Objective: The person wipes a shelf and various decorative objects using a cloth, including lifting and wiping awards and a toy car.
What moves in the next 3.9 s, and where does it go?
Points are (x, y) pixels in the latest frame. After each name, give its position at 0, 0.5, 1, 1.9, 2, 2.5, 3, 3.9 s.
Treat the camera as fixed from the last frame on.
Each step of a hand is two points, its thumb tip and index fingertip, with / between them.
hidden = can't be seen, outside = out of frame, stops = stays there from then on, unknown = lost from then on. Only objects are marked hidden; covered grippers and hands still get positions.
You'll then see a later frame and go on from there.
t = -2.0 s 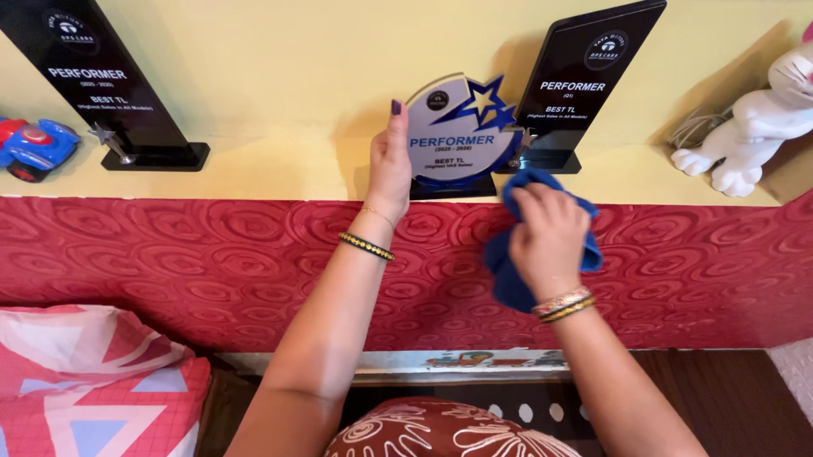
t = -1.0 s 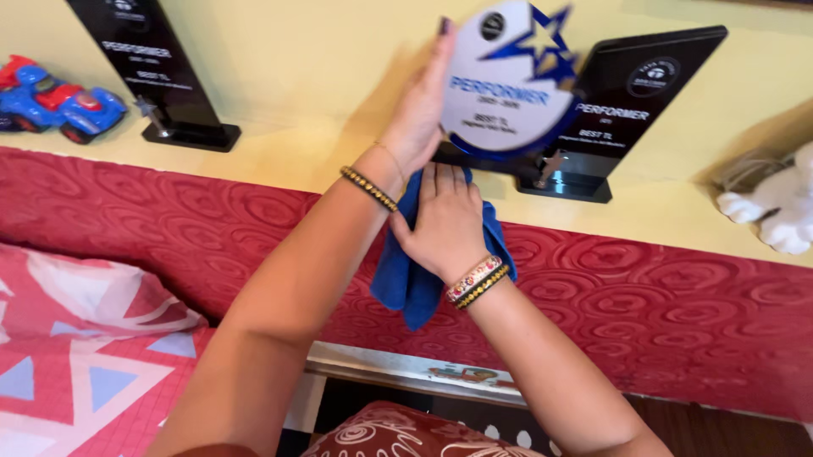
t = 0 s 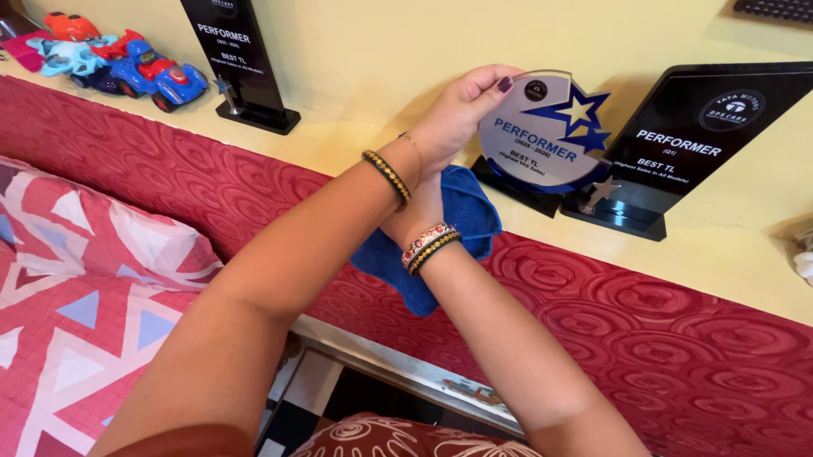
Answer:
blue cleaning cloth: (432, 239) (418, 223) (326, 194) (275, 168) (256, 162) (208, 158) (224, 234) (299, 151)
round white award with blue stars: (540, 140) (521, 150) stops
tall black award plaque: (238, 57) (238, 57) (238, 57) outside outside outside (171, 15) (311, 75)
left hand: (509, 85)/(530, 81) (259, 35)/(218, 0) (226, 67)/(182, 32) outside outside (12, 21)/(24, 19) (136, 30)/(144, 27) (278, 143)/(280, 106)
right hand: (365, 183)/(377, 158) (378, 176)/(416, 144) (265, 151)/(320, 119) (252, 131)/(256, 95) (228, 123)/(233, 87) (177, 144)/(168, 99) (228, 186)/(230, 169) (278, 164)/(295, 123)

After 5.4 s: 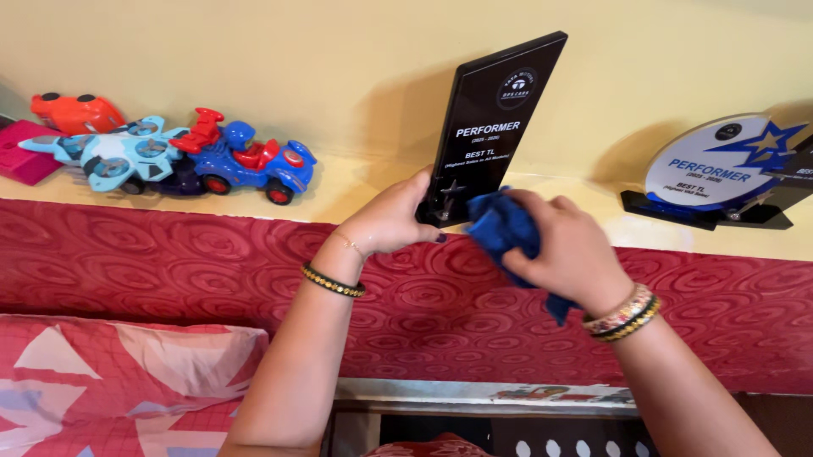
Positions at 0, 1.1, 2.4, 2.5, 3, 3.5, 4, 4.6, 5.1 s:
blue cleaning cloth: (511, 237) (521, 223) (494, 211) (493, 222) (457, 211) (447, 209) (482, 250) (508, 101) (493, 190)
left hand: (439, 237)/(449, 178) (430, 237)/(442, 168) (431, 240)/(450, 187) (435, 239)/(455, 184) (441, 226)/(450, 179) (444, 215)/(457, 194) (431, 235)/(443, 189) (430, 238)/(443, 188) (430, 236)/(444, 179)
right hand: (511, 256)/(509, 195) (507, 223)/(501, 198) (474, 236)/(483, 205) (475, 252)/(474, 215) (441, 238)/(424, 191) (446, 251)/(433, 197) (487, 252)/(487, 213) (524, 106)/(529, 41) (494, 172)/(529, 146)

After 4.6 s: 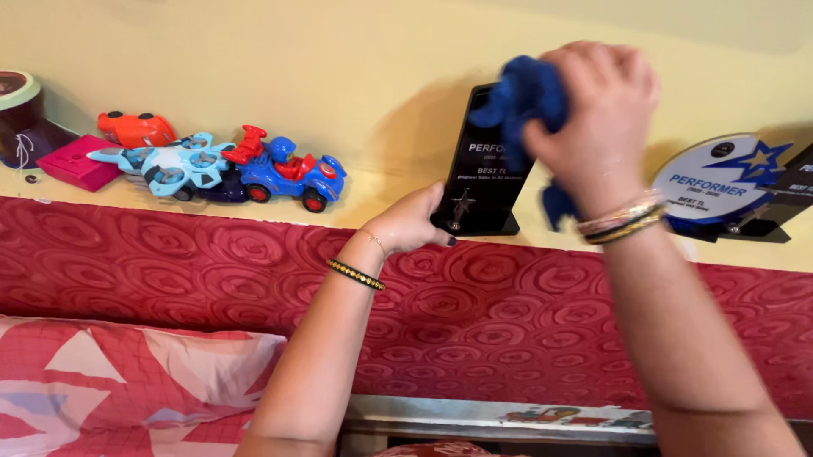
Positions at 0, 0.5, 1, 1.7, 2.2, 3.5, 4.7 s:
blue cleaning cloth: (527, 117) (511, 197) (495, 134) (480, 246) (582, 204) (445, 259) (552, 233)
tall black award plaque: (493, 159) (496, 154) (491, 156) (498, 151) (497, 147) (495, 141) (484, 146)
left hand: (451, 244)/(462, 199) (451, 242)/(463, 190) (451, 244)/(471, 181) (465, 235)/(471, 212) (466, 244)/(456, 196) (447, 238)/(465, 180) (438, 229)/(447, 191)
right hand: (540, 121)/(545, 66) (511, 181)/(543, 158) (496, 141)/(531, 90) (474, 239)/(477, 208) (627, 175)/(614, 160) (446, 266)/(441, 224) (550, 245)/(541, 215)

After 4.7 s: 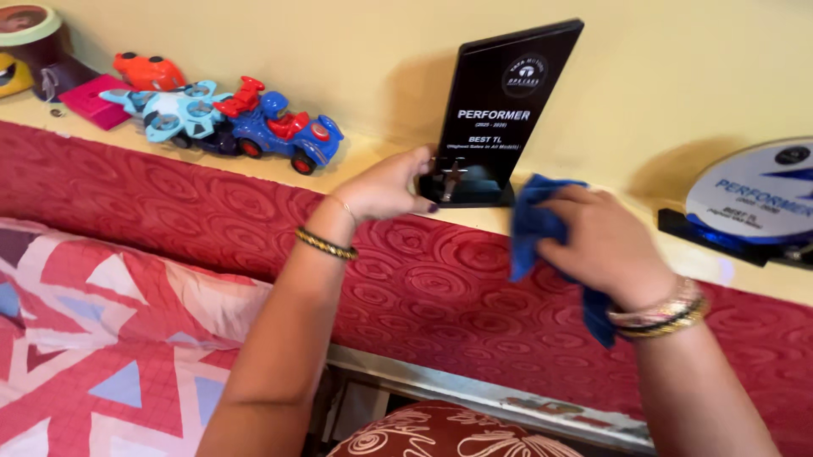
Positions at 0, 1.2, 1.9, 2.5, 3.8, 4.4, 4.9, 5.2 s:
blue cleaning cloth: (546, 231) (512, 238) (511, 224) (583, 337) (383, 166) (442, 204) (414, 202) (342, 125)
tall black award plaque: (493, 122) (500, 134) (503, 141) (509, 152) (705, 145) (345, 101) stops
left hand: (430, 208)/(448, 167) (465, 236)/(433, 129) (459, 236)/(437, 135) (453, 193)/(453, 120) (607, 149)/(596, 133) (472, 117)/(457, 78) (255, 144)/(220, 63) (261, 145)/(248, 79)
right hand: (541, 244)/(538, 209) (530, 276)/(495, 235) (488, 197)/(478, 183) (593, 326)/(549, 295) (347, 171)/(370, 149) (351, 177)/(371, 161) (369, 211)/(368, 177) (333, 115)/(348, 90)

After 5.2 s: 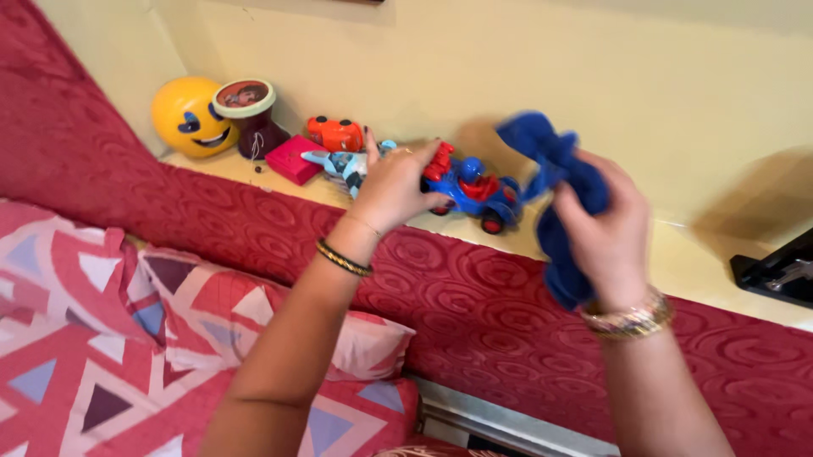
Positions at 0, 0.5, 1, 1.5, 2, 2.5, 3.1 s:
blue cleaning cloth: (565, 197) (505, 189) (534, 173) (505, 177) (627, 197) (586, 215) (634, 255)
blue and red toy car: (473, 190) (465, 186) (489, 194) (496, 188) (523, 201) (518, 250) (403, 166)
left hand: (445, 204)/(438, 143) (450, 201)/(440, 148) (467, 209)/(458, 155) (473, 187)/(444, 125) (496, 198)/(539, 182) (505, 231)/(547, 239) (360, 159)/(418, 146)
right hand: (562, 188)/(571, 163) (487, 193)/(504, 177) (529, 179)/(535, 150) (501, 166)/(516, 137) (689, 144)/(659, 137) (590, 194)/(575, 166) (596, 257)/(601, 217)

